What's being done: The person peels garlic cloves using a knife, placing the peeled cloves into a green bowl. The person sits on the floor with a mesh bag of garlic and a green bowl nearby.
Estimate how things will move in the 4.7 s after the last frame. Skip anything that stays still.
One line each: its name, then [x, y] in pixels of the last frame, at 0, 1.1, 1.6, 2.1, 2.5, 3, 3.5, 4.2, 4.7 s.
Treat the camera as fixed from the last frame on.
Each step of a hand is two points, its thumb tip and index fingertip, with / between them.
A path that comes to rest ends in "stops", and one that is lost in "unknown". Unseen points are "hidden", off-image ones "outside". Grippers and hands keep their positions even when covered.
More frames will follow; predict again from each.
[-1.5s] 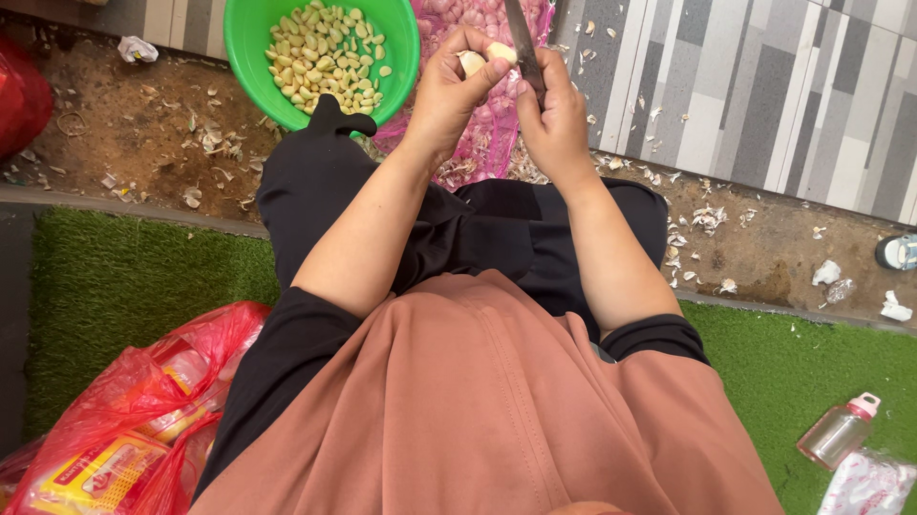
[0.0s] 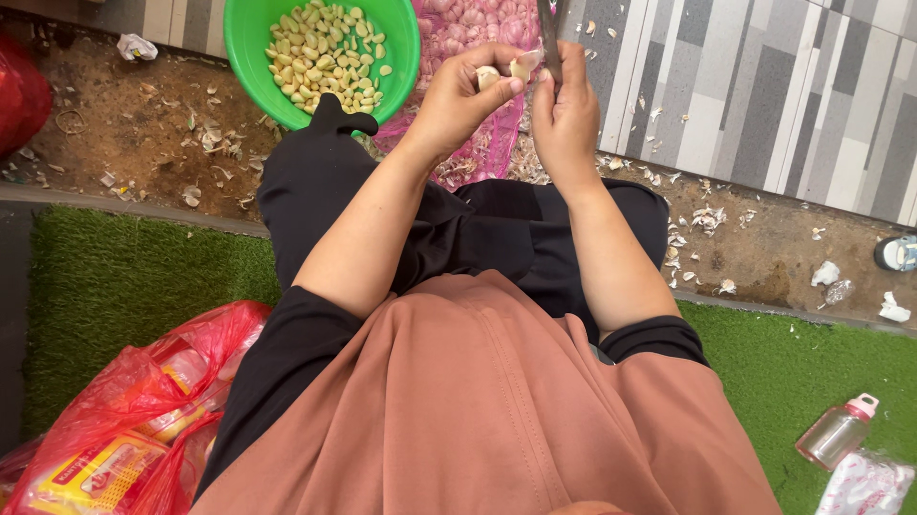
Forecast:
small kitchen knife: [550, 46] [517, 51] [556, 41] [524, 54] [522, 53] [563, 42] [548, 42] [523, 49] [535, 42]
garlic clove: [519, 69] [513, 77] [497, 43] [510, 61] [511, 64] [502, 48] [497, 46] [509, 59] [508, 63]
garlic clove: [487, 77] [488, 78] [464, 60] [494, 75] [495, 78] [469, 54] [468, 54] [478, 65] [478, 64]
left hand: [521, 84]/[527, 63] [519, 86]/[508, 66] [498, 50]/[499, 38] [487, 80]/[502, 58] [487, 81]/[501, 64] [503, 51]/[502, 41] [496, 52]/[494, 38] [515, 69]/[507, 59] [509, 71]/[512, 53]

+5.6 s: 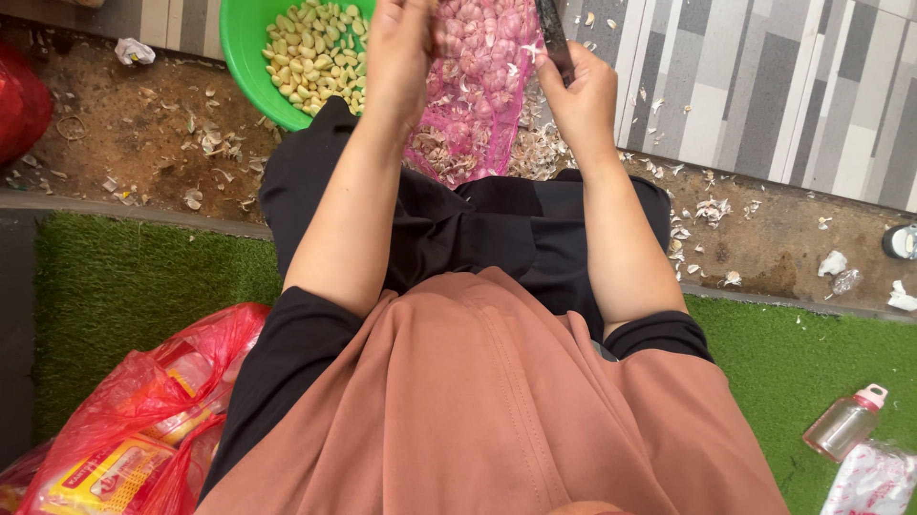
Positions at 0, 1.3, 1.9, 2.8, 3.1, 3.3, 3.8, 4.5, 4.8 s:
small kitchen knife: [555, 39] [530, 43] [538, 42] [566, 29] [532, 40] [525, 44] [532, 39] [548, 33] [588, 25]
garlic clove: hidden [510, 59] [515, 52] [504, 35] [513, 44] [509, 45] [514, 46] [516, 62] [515, 62]
left hand: outside/[427, 4] [509, 51]/[502, 62] [526, 78]/[521, 22] [499, 39]/[503, 32] [511, 49]/[508, 44] [512, 48]/[509, 45] [512, 45]/[512, 35] [511, 53]/[527, 37] [521, 62]/[528, 51]
right hand: [539, 57]/[540, 57] [526, 79]/[533, 58] [528, 76]/[532, 57] [552, 44]/[554, 40] [536, 70]/[540, 36] [532, 74]/[536, 47] [533, 73]/[540, 53] [550, 60]/[555, 43] [577, 44]/[581, 27]

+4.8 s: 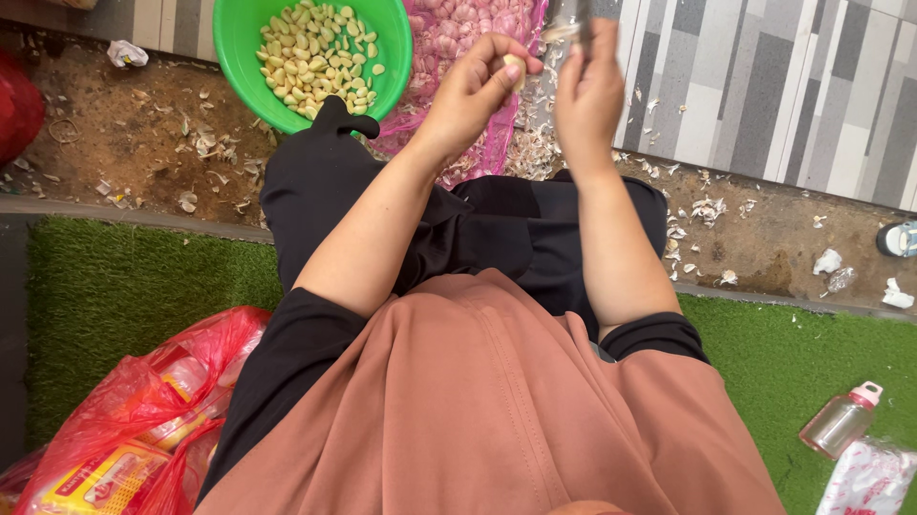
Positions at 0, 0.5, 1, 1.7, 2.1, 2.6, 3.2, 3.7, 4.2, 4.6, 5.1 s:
small kitchen knife: [585, 29] [551, 46] [517, 47] [578, 29] [556, 39] [521, 47] [552, 39] [548, 45] [535, 42] [573, 30] [523, 48]
garlic clove: [513, 66] [510, 55] [511, 62] [492, 28] [512, 46] [509, 55] [496, 40] [506, 46] [517, 53] [503, 30] [496, 29]
left hand: [518, 65]/[525, 54] [522, 72]/[507, 47] [524, 74]/[511, 52] [490, 37]/[498, 14] [515, 61]/[510, 28] [509, 64]/[509, 43] [490, 40]/[510, 34] [515, 67]/[506, 34] [520, 72]/[514, 39] [497, 39]/[511, 17] [494, 38]/[501, 34]
right hand: [574, 47]/[578, 31] [539, 66]/[548, 66] [534, 76]/[532, 48] [568, 54]/[570, 34] [551, 60]/[561, 30] [535, 76]/[533, 42] [543, 64]/[547, 48] [542, 62]/[544, 52] [535, 69]/[537, 45] [558, 54]/[560, 36] [529, 75]/[535, 31]

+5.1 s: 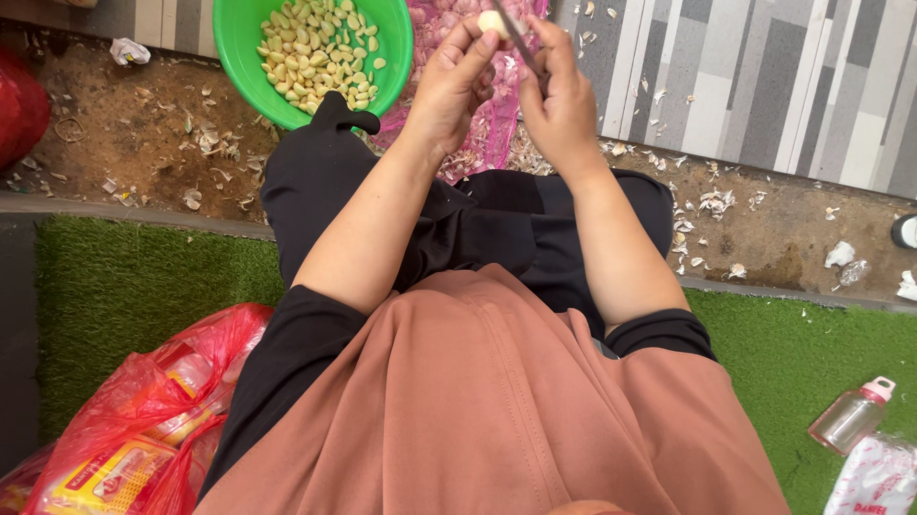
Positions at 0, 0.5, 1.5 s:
small kitchen knife: [520, 43] [567, 29] [572, 26]
garlic clove: [493, 24] [468, 16] hidden
left hand: [491, 34]/[498, 29] [463, 20]/[464, 22] [464, 24]/outside
right hand: [528, 71]/[533, 26] [565, 41]/[564, 20] [558, 43]/[565, 22]

